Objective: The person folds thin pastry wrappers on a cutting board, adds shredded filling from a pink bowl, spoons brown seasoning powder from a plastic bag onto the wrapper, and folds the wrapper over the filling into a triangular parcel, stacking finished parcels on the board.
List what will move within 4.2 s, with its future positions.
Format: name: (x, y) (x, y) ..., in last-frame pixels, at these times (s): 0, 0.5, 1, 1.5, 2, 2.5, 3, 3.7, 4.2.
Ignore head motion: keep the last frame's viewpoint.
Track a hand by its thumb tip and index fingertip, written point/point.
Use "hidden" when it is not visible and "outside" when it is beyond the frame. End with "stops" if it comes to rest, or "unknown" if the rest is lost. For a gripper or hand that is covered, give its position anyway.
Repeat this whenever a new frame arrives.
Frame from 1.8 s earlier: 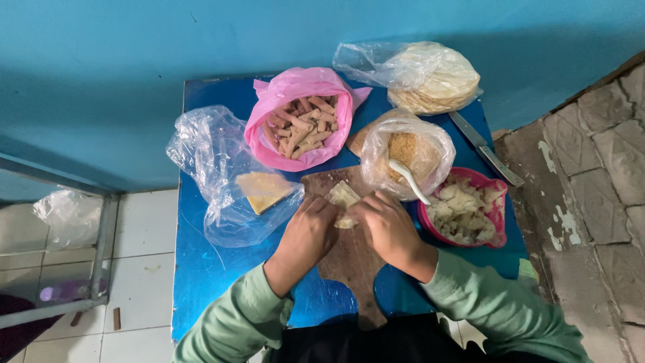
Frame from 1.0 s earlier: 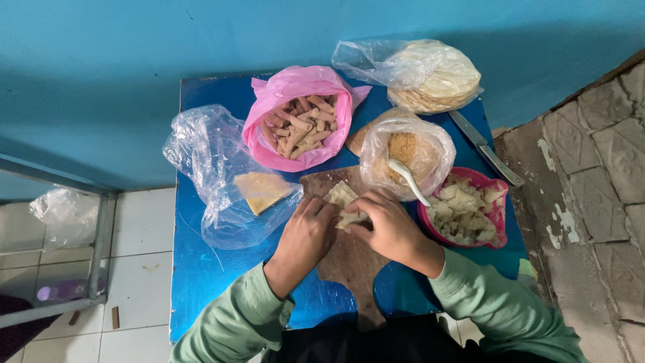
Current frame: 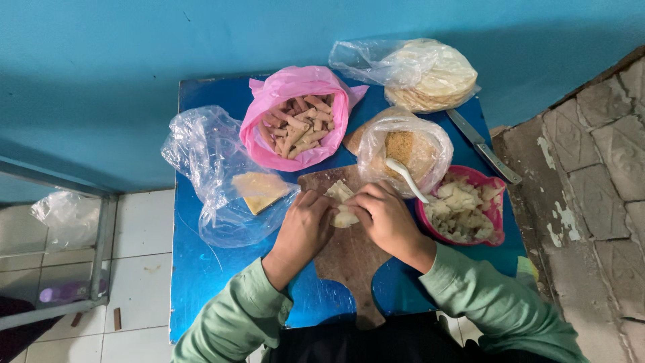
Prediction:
white plastic spoon: (405, 174) (405, 174) (405, 174) (405, 174) (404, 164) (408, 156) (396, 179) (357, 205) (357, 204)
thin pastry wrapper: (341, 202) (340, 197) (341, 185) (355, 209) (306, 126) hidden hidden hidden hidden
left hand: (333, 214)/(332, 206) (330, 214)/(332, 202) (329, 207)/(330, 177) (344, 219)/(345, 205) (312, 152)/(304, 116) (329, 208)/(319, 194) (330, 218)/(323, 209) (327, 214)/(319, 211) (326, 214)/(323, 209)
right hand: (352, 209)/(348, 203) (357, 207)/(347, 196) (360, 194)/(347, 180) (377, 210)/(374, 188) (410, 186)/(406, 170) (425, 154)/(418, 148) (427, 179)/(418, 173) (383, 214)/(374, 204) (386, 209)/(377, 202)

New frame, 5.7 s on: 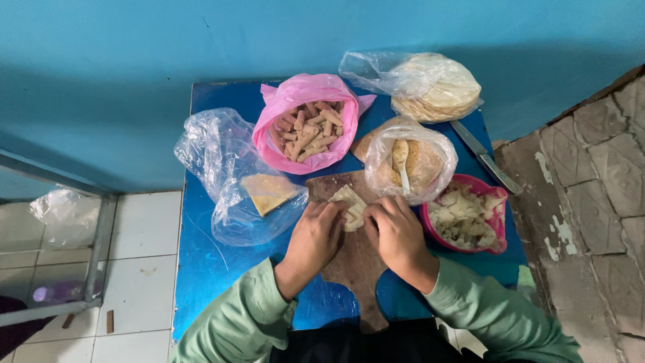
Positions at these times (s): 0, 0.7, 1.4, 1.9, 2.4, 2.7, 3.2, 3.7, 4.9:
right hand: (367, 220)/(367, 215) (366, 220)/(358, 203) (359, 216)/(358, 211) (360, 214)/(359, 210) (357, 214)/(360, 210) (356, 215)/(361, 210) (363, 214)/(354, 208) (355, 210)/(356, 207) (351, 207)/(351, 202)

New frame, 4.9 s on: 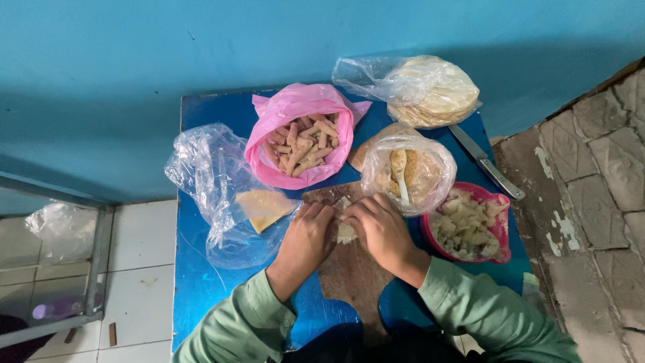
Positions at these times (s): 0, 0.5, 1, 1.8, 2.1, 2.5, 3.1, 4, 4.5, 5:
white plastic spoon: (400, 173) (400, 173) (400, 173) (400, 173) (397, 170) (409, 152) (411, 160) (359, 215) (417, 185) (366, 219)
thin pastry wrapper: (343, 214) (341, 207) (350, 212) (350, 211) (317, 129) hidden hidden hidden hidden hidden
left hand: (334, 226)/(333, 216) (333, 219)/(334, 195) (341, 225)/(339, 204) (345, 215)/(352, 215) (316, 144)/(314, 119) (332, 227)/(331, 211) (330, 220)/(322, 208) (329, 220)/(324, 211) (331, 223)/(328, 210) (329, 223)/(328, 207)
right hand: (348, 219)/(348, 213) (355, 223)/(344, 204) (365, 213)/(357, 194) (405, 195)/(414, 191) (395, 199)/(402, 186) (415, 160)/(412, 154) (432, 159)/(429, 158) (391, 231)/(380, 224) (449, 195)/(445, 189) (391, 227)/(388, 220)

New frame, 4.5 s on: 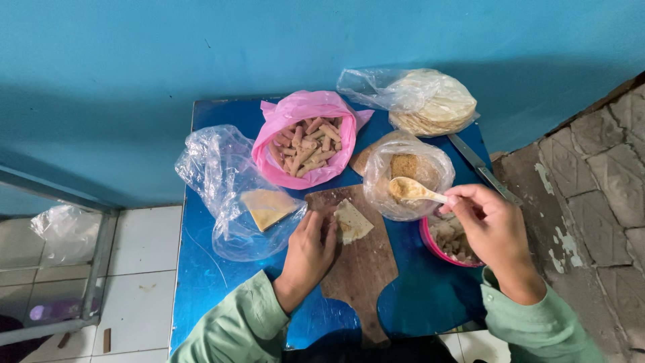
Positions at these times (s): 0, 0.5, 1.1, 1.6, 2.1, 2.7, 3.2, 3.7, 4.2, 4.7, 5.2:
white plastic spoon: (418, 192) (368, 222) (417, 188) stops
left hand: (334, 226)/(331, 213) (332, 226)/(331, 210) (337, 228)/(339, 214) (340, 233)/(340, 210) (341, 233)/(341, 211) (339, 236)/(341, 226) (345, 245)/(344, 225) (337, 227)/(330, 219) (339, 232)/(340, 215) (336, 232)/(339, 225) (334, 231)/(337, 223)
right hand: (450, 200)/(446, 195) (393, 229)/(390, 223) (401, 213)/(401, 199) (363, 230)/(368, 225) (358, 236)/(363, 218) (357, 231)/(357, 217) (356, 232)/(354, 226) (355, 225)/(356, 219) (361, 230)/(349, 225) (357, 228)/(353, 223) (364, 227)/(351, 217)

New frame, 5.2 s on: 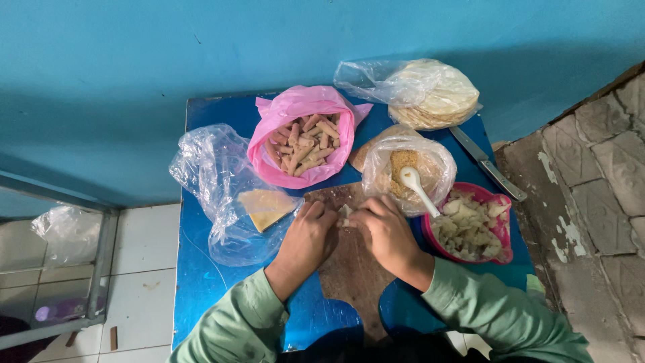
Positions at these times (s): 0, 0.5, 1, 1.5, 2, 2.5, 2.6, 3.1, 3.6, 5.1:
thin pastry wrapper: (346, 218) (342, 216) (341, 213) (340, 204) (332, 206) hidden hidden hidden hidden hidden
small stack of triangular wrappers: (265, 208) (265, 208) (265, 208) (265, 208) (265, 208) (265, 208) (265, 208) (264, 202) (264, 200) (343, 212)
left hand: (335, 229)/(337, 220) (335, 227)/(333, 219) (335, 223)/(333, 215) (333, 223)/(330, 203) (331, 274)/(324, 249) (287, 256)/(287, 236) (268, 229)/(268, 214) (255, 216)/(256, 216) (256, 214)/(258, 215) (322, 213)/(340, 215)
right hand: (364, 224)/(351, 215) (360, 223)/(347, 215) (360, 218)/(347, 207) (360, 213)/(343, 192) (345, 202)/(341, 199) (345, 200)/(339, 167) (348, 212)/(342, 178) (368, 232)/(359, 206) (358, 276)/(345, 255) (348, 235)/(347, 217)

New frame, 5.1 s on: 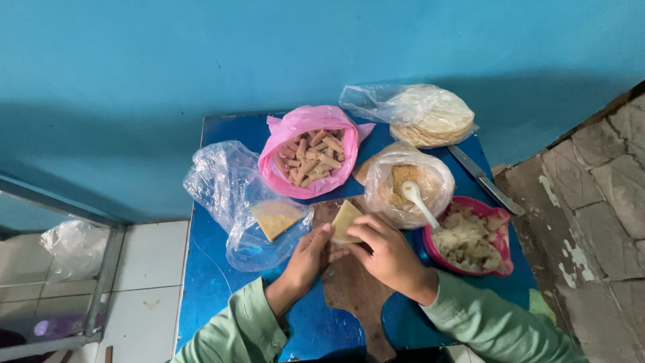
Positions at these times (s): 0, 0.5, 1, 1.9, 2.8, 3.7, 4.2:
small stack of triangular wrappers: (346, 224) (343, 237) (308, 223) (339, 226) (311, 224) (316, 220) (341, 228)
thin pastry wrapper: hidden (353, 229) (347, 213) hidden (350, 223) (350, 223) hidden
thin pastry wrapper: hidden hidden hidden (344, 224) (373, 197) (344, 233) hidden
left hand: (325, 227)/(343, 230) (340, 240)/(349, 233) (299, 235)/(305, 224) (326, 245)/(334, 221) (302, 241)/(307, 220) (307, 243)/(310, 217) (334, 247)/(338, 224)
right hand: (350, 248)/(349, 230) (362, 233)/(357, 232) (355, 229)/(354, 220) (347, 248)/(345, 234) (384, 217)/(382, 207) (353, 251)/(351, 238) (352, 246)/(351, 237)

